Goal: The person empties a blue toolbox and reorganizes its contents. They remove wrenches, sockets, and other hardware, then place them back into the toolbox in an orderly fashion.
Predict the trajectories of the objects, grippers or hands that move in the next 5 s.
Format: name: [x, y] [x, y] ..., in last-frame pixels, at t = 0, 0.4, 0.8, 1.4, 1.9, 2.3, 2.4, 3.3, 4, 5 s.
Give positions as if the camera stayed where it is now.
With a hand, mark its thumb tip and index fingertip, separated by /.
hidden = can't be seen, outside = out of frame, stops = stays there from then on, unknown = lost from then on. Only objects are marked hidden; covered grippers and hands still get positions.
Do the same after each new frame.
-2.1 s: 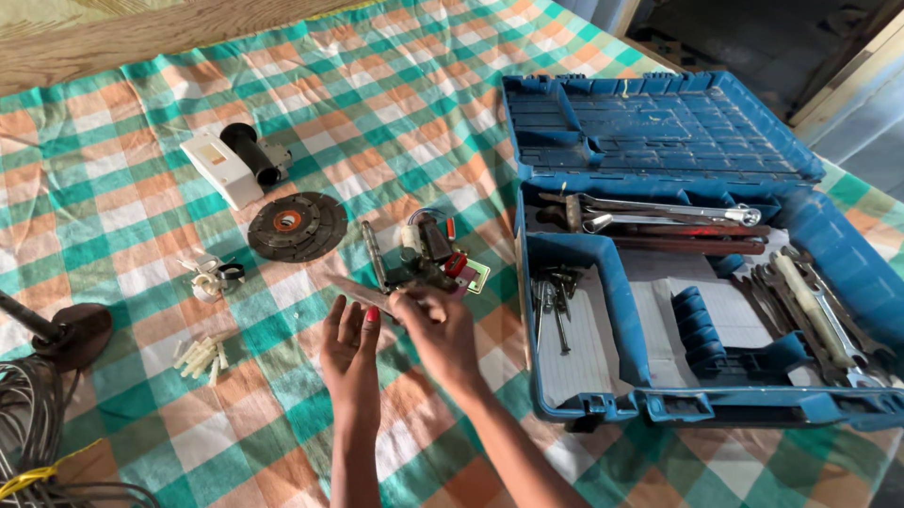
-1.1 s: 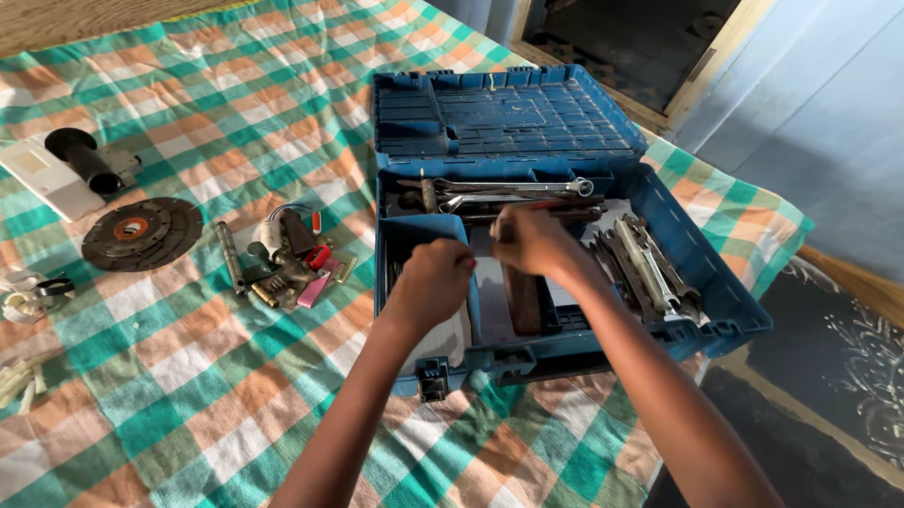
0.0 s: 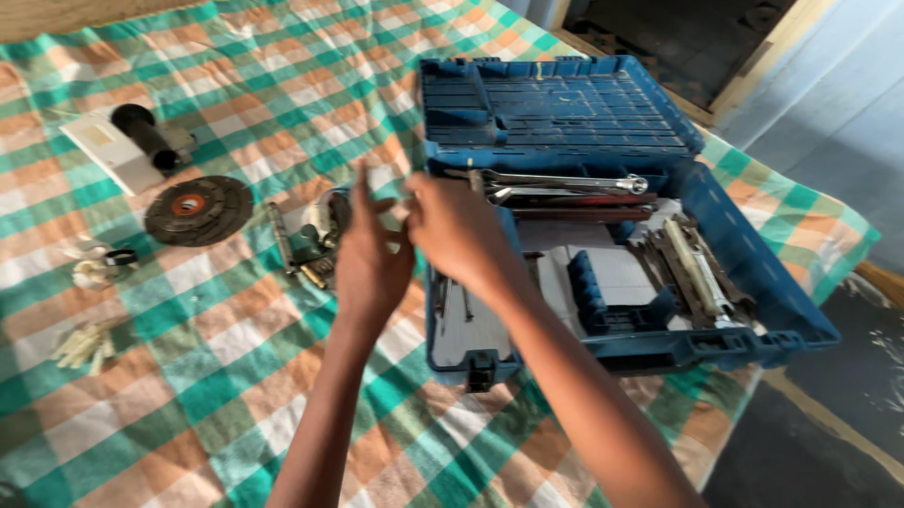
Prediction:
brass water tap: [319, 268] [319, 268] [333, 255] [482, 216] [639, 222] [578, 216] [574, 216] [568, 249] [565, 246] [553, 240]
dark metal pipe fitting: [307, 244] [307, 244] [313, 251] [328, 210] [572, 264] [579, 269] [580, 274] [578, 282] [579, 310] [565, 317]
left hand: [406, 225]/[357, 168] [299, 260]/[258, 233] [317, 250]/[315, 229] [319, 205]/[305, 198] [589, 268]/[569, 266] [600, 266]/[581, 263] [596, 272]/[583, 265] [591, 280]/[580, 270] [583, 289]/[582, 283] [466, 241]/[467, 227]
right hand: [422, 217]/[419, 205] [352, 249]/[335, 226] [354, 252]/[334, 212] [488, 231]/[483, 183] [646, 209]/[641, 199] [587, 215]/[583, 205] [587, 218]/[581, 207] [587, 235]/[580, 237] [583, 224]/[582, 224] [491, 207]/[486, 189]

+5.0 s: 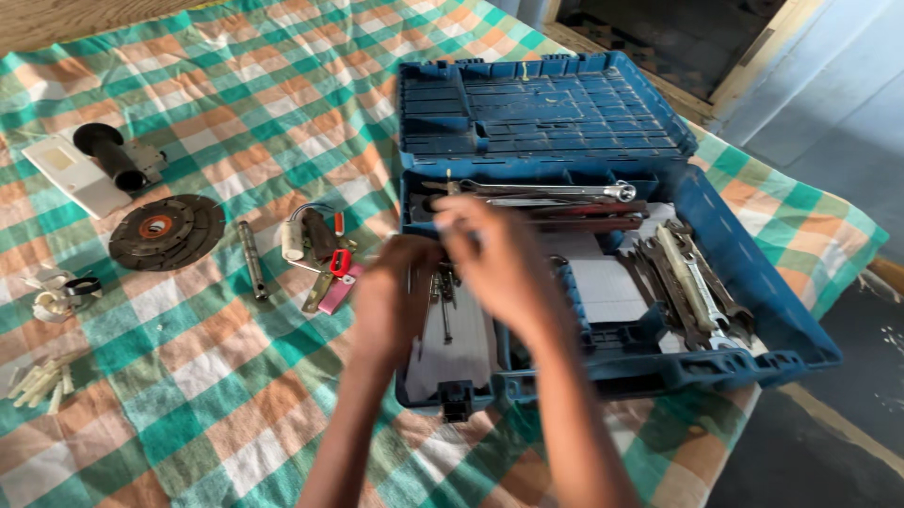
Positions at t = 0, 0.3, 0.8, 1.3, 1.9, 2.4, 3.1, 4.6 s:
flat pink tool: [339, 291] [339, 291] [340, 276] [440, 288] [549, 304] [550, 319] stops
left hand: [430, 267]/[431, 252] [330, 301]/[328, 289] [333, 284]/[325, 281] [420, 313]/[429, 290] [420, 308]/[427, 292] [328, 302]/[328, 282] [347, 263]/[326, 258] [543, 289]/[552, 265]
right hand: [453, 233]/[447, 213] [299, 317]/[287, 294] [376, 266]/[369, 242] [441, 270]/[426, 247] [552, 273]/[536, 261] [542, 268]/[534, 250] [355, 286]/[354, 268] [568, 269]/[558, 270]

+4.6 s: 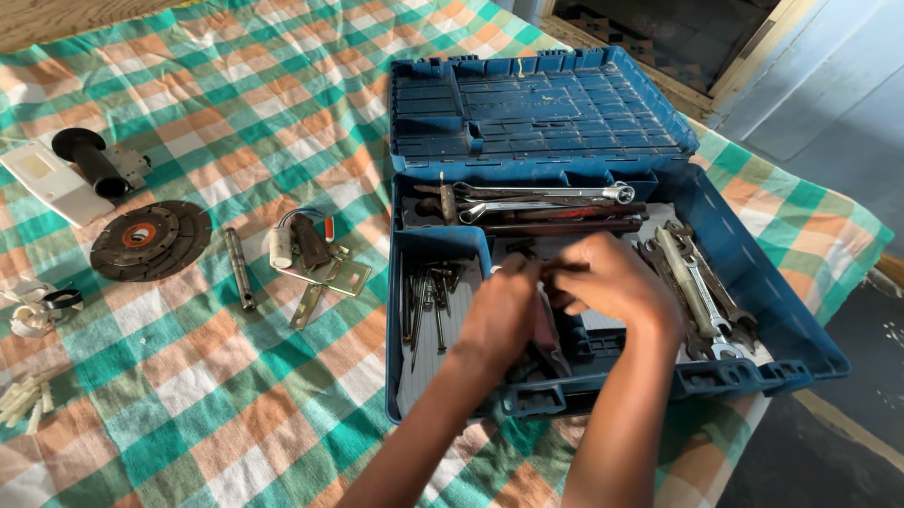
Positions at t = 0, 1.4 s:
left hand: [529, 297]/[538, 272] [288, 277]/[284, 251]
right hand: [554, 276]/[545, 277] [296, 249]/[316, 252]

